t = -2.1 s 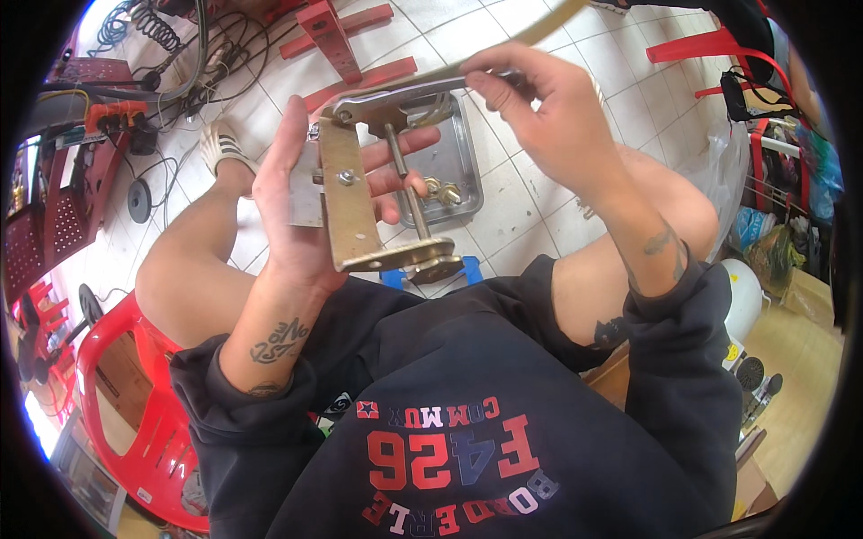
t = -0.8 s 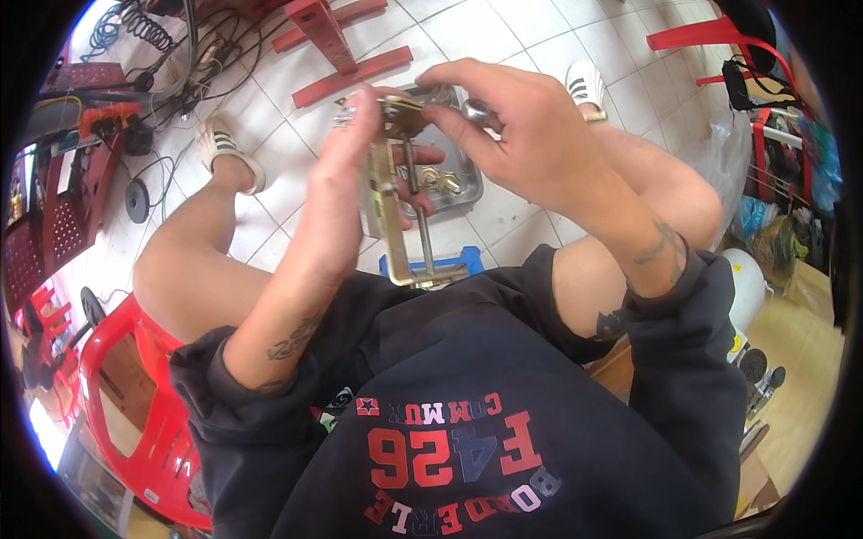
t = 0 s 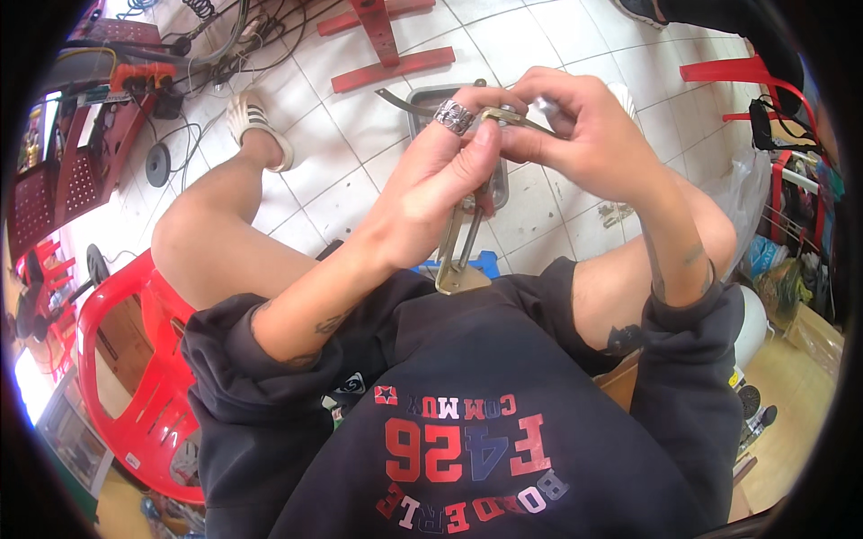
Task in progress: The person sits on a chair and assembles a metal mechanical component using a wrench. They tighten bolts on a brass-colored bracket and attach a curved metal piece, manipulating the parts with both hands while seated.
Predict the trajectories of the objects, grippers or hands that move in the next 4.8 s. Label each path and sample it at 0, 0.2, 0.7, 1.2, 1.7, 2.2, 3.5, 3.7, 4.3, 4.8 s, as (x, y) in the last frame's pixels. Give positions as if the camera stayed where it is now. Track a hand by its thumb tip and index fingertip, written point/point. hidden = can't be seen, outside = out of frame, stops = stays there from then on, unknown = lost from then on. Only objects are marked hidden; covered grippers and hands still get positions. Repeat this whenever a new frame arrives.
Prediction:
brass-colored bracket assembly with curved lever: (461, 218) (464, 225) (464, 195) (451, 165) (456, 169) (452, 173) (453, 184) (450, 182) (447, 160) (458, 151)
silver combination wrench: (542, 106) (549, 102) (570, 62) (532, 107) (514, 94) (515, 97) (504, 101) (494, 100) (487, 128) (513, 96)
left hand: (489, 114)/(515, 109) (510, 140)/(519, 123) (462, 99)/(489, 85) (391, 52)/(448, 49) (408, 60)/(471, 68) (400, 60)/(470, 70) (460, 134)/(440, 84) (450, 131)/(436, 81) (470, 157)/(445, 117) (476, 127)/(457, 90)
right hand: (497, 139)/(499, 114) (501, 151)/(521, 136) (510, 88)/(517, 53) (545, 132)/(527, 96) (538, 114)/(528, 95) (522, 103)/(535, 92) (504, 109)/(527, 98) (493, 109)/(516, 106) (501, 140)/(533, 148) (540, 108)/(553, 106)

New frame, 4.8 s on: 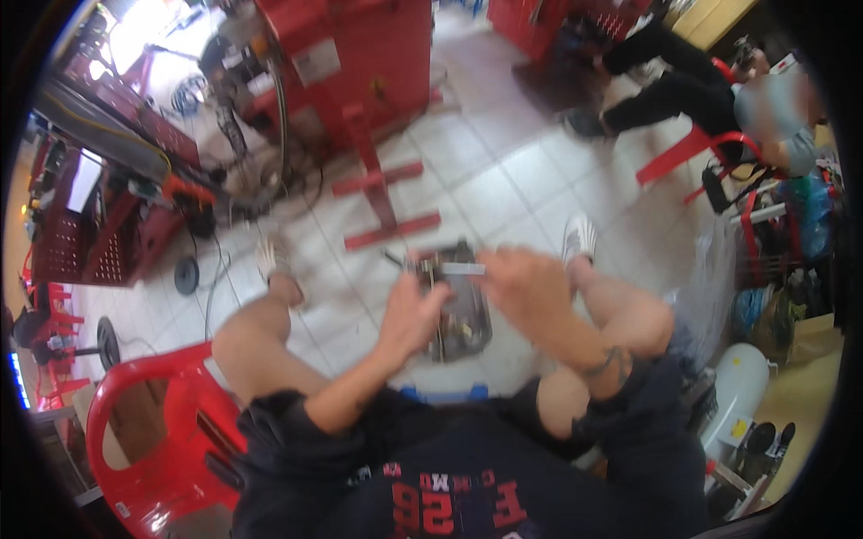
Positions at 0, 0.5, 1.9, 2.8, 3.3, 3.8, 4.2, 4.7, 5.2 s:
brass-colored bracket assembly with curved lever: (437, 307) (425, 309) (422, 330) (427, 324) (413, 316) (407, 322) (437, 341) (442, 337) (448, 330)
silver combination wrench: (465, 269) (467, 261) (447, 270) (482, 263) (447, 266) (450, 254) (469, 262) (475, 249) (466, 260)
left hand: (446, 291)/(435, 263) (414, 280)/(412, 243) (414, 313)/(416, 247) (422, 295)/(426, 263) (396, 282)/(422, 246) (383, 287)/(417, 250) (432, 313)/(445, 272) (440, 309)/(446, 271) (451, 294)/(442, 267)
right hand: (483, 274)/(491, 272) (480, 268)/(490, 262) (461, 277)/(465, 271) (504, 269)/(503, 259) (471, 278)/(473, 271) (470, 265)/(469, 267) (444, 277)/(469, 280) (446, 280)/(453, 273) (444, 276)/(446, 287)

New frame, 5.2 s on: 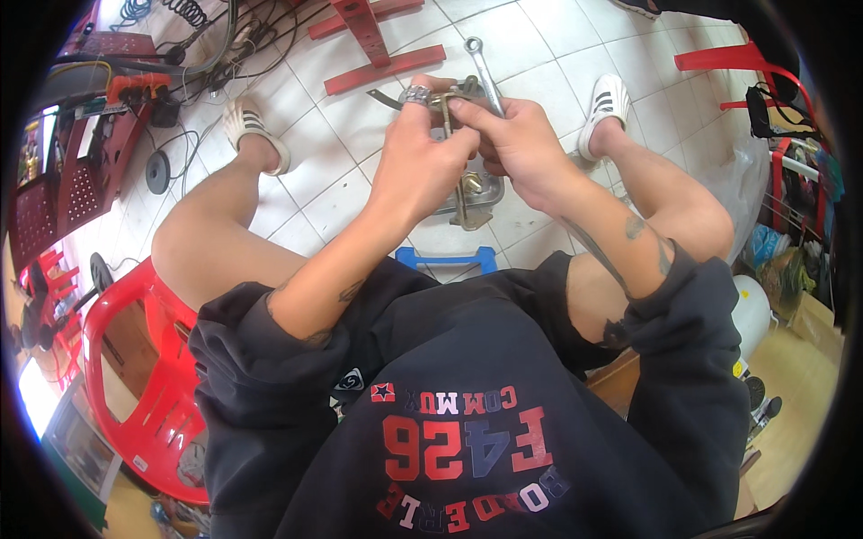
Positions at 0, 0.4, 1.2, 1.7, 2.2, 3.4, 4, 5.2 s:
brass-colored bracket assembly with curved lever: (460, 182) (476, 171) stops
silver combination wrench: (489, 86) (507, 94) (496, 90) (506, 91) (509, 90) (511, 87) (503, 88) (499, 92)
left hand: (466, 130)/(453, 94) (485, 133)/(460, 95) (479, 126)/(457, 97) stops
right hand: (457, 105)/(458, 122) (475, 103)/(468, 110) (470, 104)/(466, 112) (474, 100)/(473, 110) (481, 102)/(479, 112) (477, 98)/(476, 107) (472, 99)/(468, 105) (471, 101)/(468, 112)

